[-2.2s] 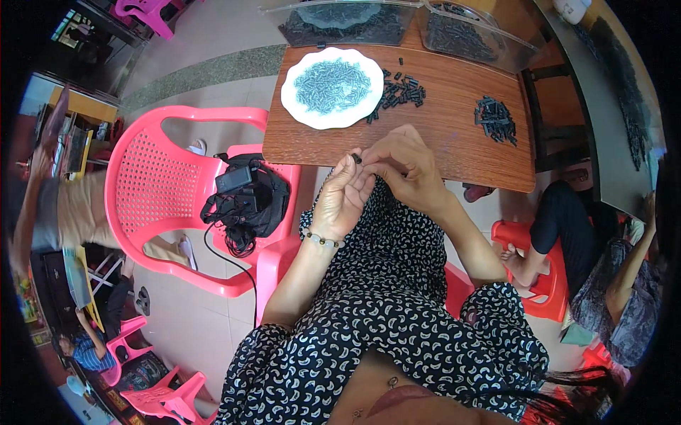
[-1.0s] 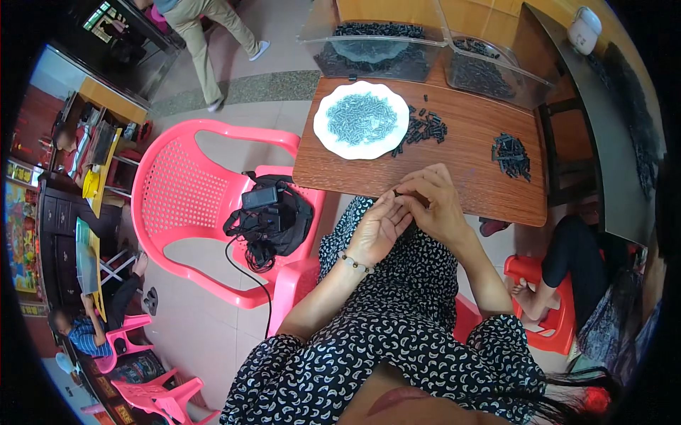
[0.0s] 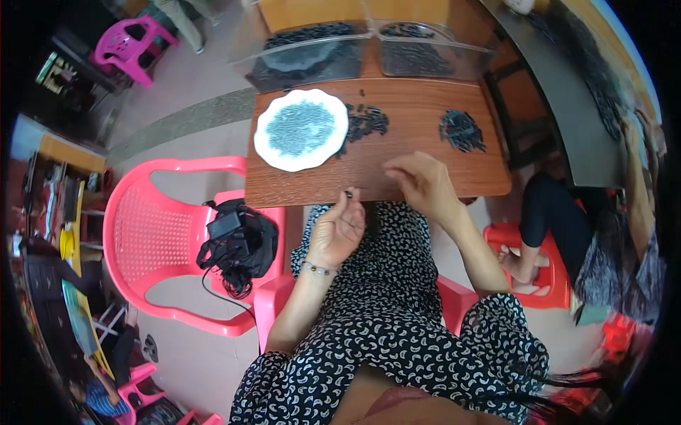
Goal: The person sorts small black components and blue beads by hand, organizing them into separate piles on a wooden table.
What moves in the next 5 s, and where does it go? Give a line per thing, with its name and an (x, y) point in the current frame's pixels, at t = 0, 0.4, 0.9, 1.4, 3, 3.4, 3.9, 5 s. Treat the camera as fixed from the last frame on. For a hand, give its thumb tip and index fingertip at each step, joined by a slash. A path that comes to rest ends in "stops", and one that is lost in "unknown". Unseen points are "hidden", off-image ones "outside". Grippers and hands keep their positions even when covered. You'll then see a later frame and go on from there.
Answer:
small black plastic plunger: (362, 92) (362, 92) (362, 92) (362, 92) (356, 200) (356, 203) (359, 204) (357, 211)
left hand: (340, 195)/(349, 191) (340, 194)/(350, 191) (331, 196)/(344, 190) (329, 197)/(338, 192) (335, 198)/(346, 187) (336, 200)/(345, 189) (339, 202)/(348, 192) (345, 208)/(354, 203)
right hand: (396, 175)/(394, 165) (406, 141)/(406, 137) (377, 104)/(375, 101) (371, 87)/(370, 85) (364, 207)/(361, 195) (365, 205)/(362, 195) (364, 210)/(366, 203) (363, 218)/(364, 212)

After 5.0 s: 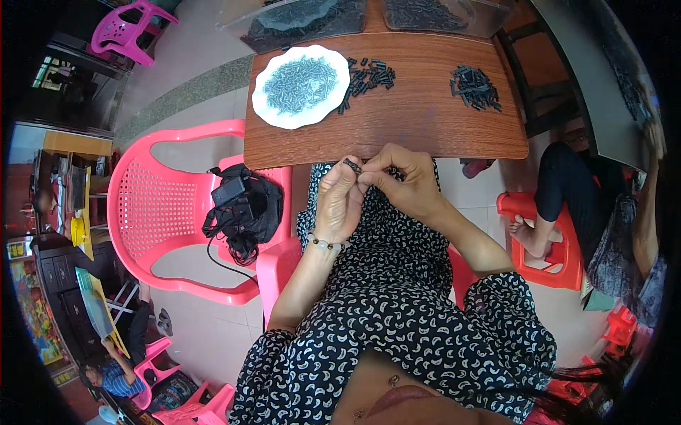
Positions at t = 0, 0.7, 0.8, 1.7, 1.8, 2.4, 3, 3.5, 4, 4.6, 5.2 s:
small black plastic sleeve: (351, 164) (350, 171) (351, 172) (363, 183) (364, 181) (355, 168) (360, 167) (406, 68) hidden hidden hidden
left hand: (345, 167)/(356, 161) (343, 174)/(357, 167) (342, 173)/(358, 168) (351, 187)/(363, 180) (353, 186)/(363, 180) (344, 175)/(357, 159) (347, 172)/(365, 159) (329, 143)/(348, 136) (339, 146)/(355, 144) (343, 152)/(357, 150) (342, 151)/(356, 142)
right hand: (365, 178)/(367, 171) (366, 180)/(369, 169) (365, 182)/(364, 164) (368, 194)/(356, 175) (368, 190)/(358, 174) (365, 193)/(364, 154) (369, 177)/(376, 165) (418, 78)/(425, 70) (412, 15)/(412, 13) (337, 126)/(357, 117) (363, 127)/(376, 123)

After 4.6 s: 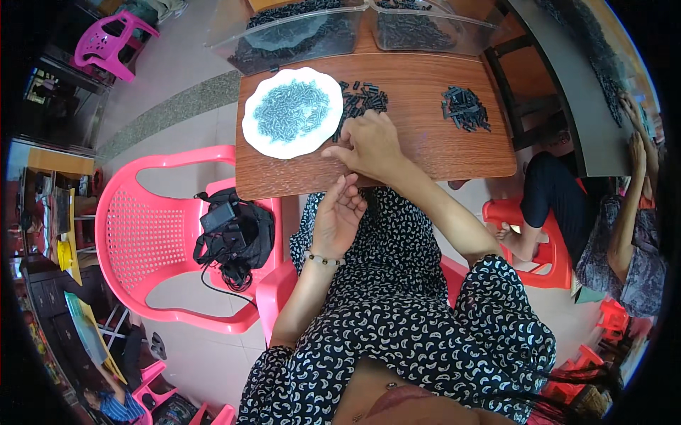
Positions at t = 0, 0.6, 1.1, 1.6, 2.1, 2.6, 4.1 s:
small black plastic sleeve: hidden (351, 149) (333, 177) (329, 182) (325, 176) hidden (286, 129)
left hand: (338, 179)/(352, 177) (338, 179)/(350, 168) (323, 177)/(337, 168) (318, 178)/(333, 169) (315, 174)/(328, 163) (298, 124)/(298, 116) (279, 126)/(292, 119)
right hand: (330, 153)/(350, 143) (358, 154)/(371, 150) (349, 176)/(352, 169) (320, 116)/(326, 103) (305, 106)/(301, 103) (308, 118)/(303, 104) (305, 115)/(306, 111)

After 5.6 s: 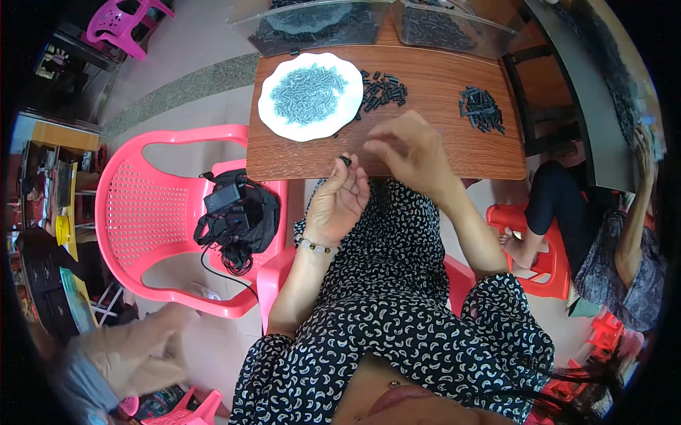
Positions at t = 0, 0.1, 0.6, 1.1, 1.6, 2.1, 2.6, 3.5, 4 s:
small black plastic sleeve: (346, 160) (351, 164) (362, 169) (361, 171) (362, 171) (361, 172) (363, 171) (360, 167) (362, 173)
small black plastic plunger: hidden hidden hidden hidden hidden hidden (380, 83) (375, 177) (374, 179)
left hand: (335, 163)/(344, 159) (341, 165)/(349, 161) (351, 169)/(364, 164) (350, 169)/(364, 166) (352, 170)/(365, 167) (351, 170)/(365, 167) (353, 169)/(365, 167) (351, 172)/(360, 158) (354, 175)/(362, 164)
right hand: (375, 144)/(378, 136) (400, 119)/(401, 112) (410, 74)/(410, 70) (385, 69)/(382, 66) (391, 76)/(385, 73) (389, 80)/(388, 78) (387, 81)/(387, 78) (382, 185)/(383, 175) (382, 188)/(384, 179)

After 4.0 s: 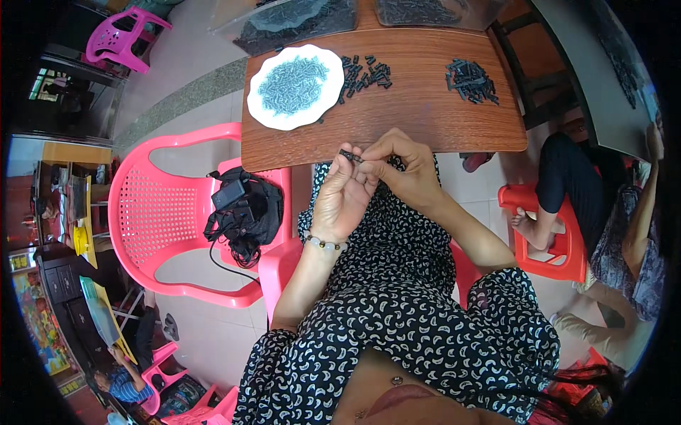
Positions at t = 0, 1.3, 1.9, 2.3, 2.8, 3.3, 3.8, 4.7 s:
small black plastic sleeve: (347, 155) (349, 163) (348, 168) (350, 166) (350, 175) (358, 175) (360, 175) (364, 184)
small black plastic plunger: (358, 159) (357, 168) (356, 173) (357, 172) (358, 181) hidden hidden hidden
left hand: (338, 158)/(347, 146) (343, 166)/(356, 158) (341, 172)/(354, 161) (342, 169)/(358, 160) (347, 178)/(361, 167) (346, 179)/(366, 172) (348, 178)/(367, 171) (354, 186)/(367, 184)
right hand: (366, 168)/(367, 159) (370, 172)/(370, 171) (367, 176)/(368, 175) (368, 179)/(370, 174) (365, 185)/(369, 178) (372, 187)/(358, 163) (371, 192)/(359, 165) (372, 192)/(355, 176)

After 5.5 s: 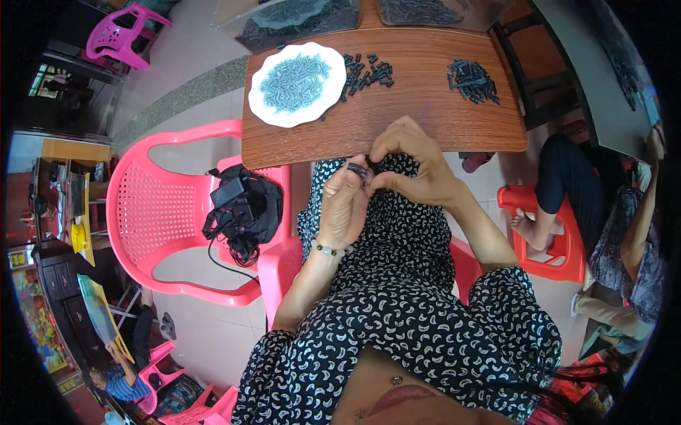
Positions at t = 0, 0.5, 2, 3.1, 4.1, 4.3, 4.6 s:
small black plastic sleeve: hidden hidden hidden (354, 107) (333, 150) (330, 148) (326, 142)
left hand: (347, 177)/(361, 160) (350, 172)/(367, 159) (344, 148)/(356, 141) (338, 145)/(346, 132) (320, 149)/(337, 144) (316, 147)/(333, 140) (311, 142)/(327, 134)
right hand: (374, 185)/(380, 157) (372, 177)/(377, 164) (397, 79)/(398, 72) (366, 107)/(363, 98) (333, 79)/(330, 74) (329, 78)/(330, 75) (324, 78)/(324, 74)

